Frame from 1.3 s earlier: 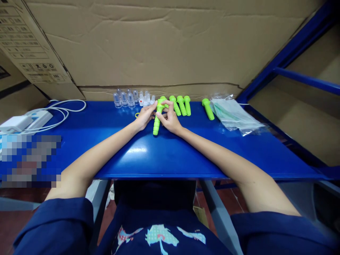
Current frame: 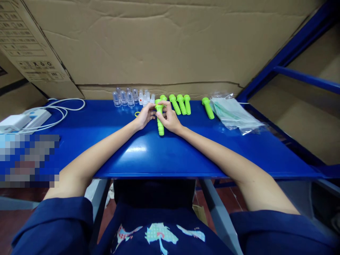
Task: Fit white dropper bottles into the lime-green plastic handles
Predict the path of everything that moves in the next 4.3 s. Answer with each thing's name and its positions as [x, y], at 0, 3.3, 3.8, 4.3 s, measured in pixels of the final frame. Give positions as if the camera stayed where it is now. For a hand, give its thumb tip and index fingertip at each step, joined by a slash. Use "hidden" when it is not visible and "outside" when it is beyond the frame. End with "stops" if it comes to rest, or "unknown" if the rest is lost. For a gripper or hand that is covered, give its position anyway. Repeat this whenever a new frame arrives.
lime-green plastic handle: [160, 118] [198, 83] [196, 99] [198, 106]
right hand: [155, 113]/[157, 104] [195, 80]/[202, 72] [193, 97]/[198, 91] [196, 95]/[201, 94]

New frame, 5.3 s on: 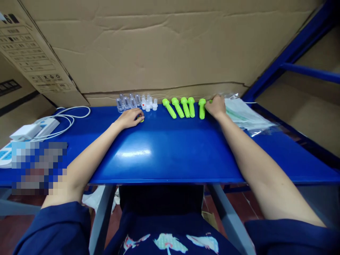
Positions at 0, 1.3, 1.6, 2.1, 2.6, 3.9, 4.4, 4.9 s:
lime-green plastic handle: [211, 103] [171, 110] [169, 113] [164, 116] [164, 118] [166, 124] [166, 120] [165, 120]
yellow rubber ring: [142, 120] [151, 110] [156, 112] [154, 114] [155, 116] [156, 123] [156, 120] [156, 119]
left hand: [143, 117]/[143, 117] [152, 109]/[155, 113] [156, 115]/[157, 115] [157, 119]/[151, 113] [158, 121]/[149, 107] [159, 129]/[155, 110] [159, 123]/[153, 114] [158, 122]/[151, 111]
right hand: [209, 103]/[212, 99] [168, 113]/[167, 102] [165, 116]/[162, 106] [163, 119]/[158, 110] [164, 120]/[157, 114] [159, 129]/[154, 124] [158, 123]/[156, 114] [158, 124]/[157, 114]

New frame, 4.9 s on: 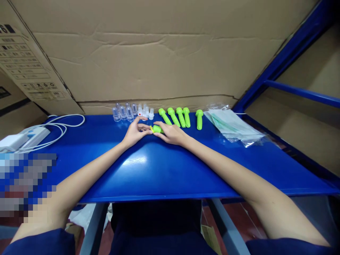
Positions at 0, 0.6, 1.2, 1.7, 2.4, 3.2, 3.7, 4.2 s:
left hand: [154, 133]/[147, 121] [154, 134]/[145, 114] [154, 134]/[149, 115] [153, 135]/[149, 113] [151, 132]/[147, 115] [152, 131]/[150, 113] [155, 129]/[155, 111] [156, 128]/[152, 107]
right hand: [154, 134]/[153, 124] [155, 134]/[153, 124] [155, 135]/[153, 125] [155, 136]/[153, 128] [153, 136]/[150, 130] [155, 133]/[154, 127] [158, 131]/[156, 124] [159, 130]/[158, 123]

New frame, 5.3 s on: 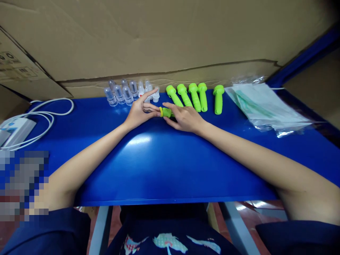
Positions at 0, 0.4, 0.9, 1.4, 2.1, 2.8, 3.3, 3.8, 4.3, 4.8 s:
left hand: [162, 115]/[158, 90] [162, 116]/[159, 96] [163, 117]/[161, 100] [163, 118]/[163, 100] [165, 115]/[161, 100] [164, 112]/[163, 110] [163, 112]/[162, 111] [164, 114]/[161, 112] [164, 114]/[161, 114] [166, 114]/[162, 116]
right hand: [165, 117]/[162, 104] [164, 117]/[163, 104] [164, 119]/[159, 109] [164, 119]/[159, 110] [165, 117]/[160, 107] [166, 115]/[160, 104] [166, 117]/[160, 107] [166, 118]/[159, 107] [167, 118]/[159, 110] [166, 119]/[159, 110]

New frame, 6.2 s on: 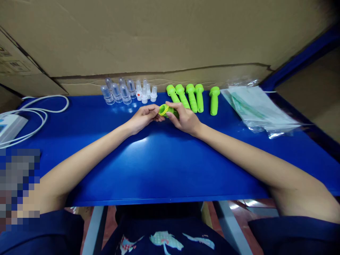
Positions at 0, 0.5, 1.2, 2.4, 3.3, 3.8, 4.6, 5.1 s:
yellow rubber ring: [164, 110] [158, 108] [155, 109] [158, 113] [161, 109] [161, 108] [163, 107] [164, 105]
left hand: [163, 110]/[161, 115] [165, 108]/[161, 109] [161, 108]/[149, 104] [161, 113]/[151, 93] [162, 118]/[159, 111] [163, 117]/[158, 112] [163, 111]/[159, 113] [164, 109]/[159, 109]
right hand: [167, 115]/[163, 104] [166, 115]/[163, 104] [163, 116]/[161, 105] [160, 120]/[157, 108] [161, 117]/[161, 108] [161, 114]/[163, 106] [165, 111]/[165, 104] [165, 109]/[164, 98]

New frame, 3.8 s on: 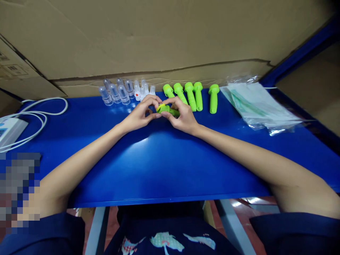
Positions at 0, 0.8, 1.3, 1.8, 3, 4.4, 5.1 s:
lime-green plastic handle: [173, 112] [174, 110] [173, 108] [172, 106] [164, 120] stops
left hand: [162, 116]/[156, 112] [162, 111]/[158, 113] [162, 108]/[157, 109] [162, 110]/[155, 100] [160, 107]/[158, 102] [159, 108]/[152, 104] [162, 107]/[153, 109]
right hand: [160, 114]/[162, 105] [163, 111]/[164, 104] [163, 108]/[163, 97] [162, 110]/[160, 98] [158, 114]/[158, 99] [159, 110]/[164, 101] [156, 116]/[161, 101]

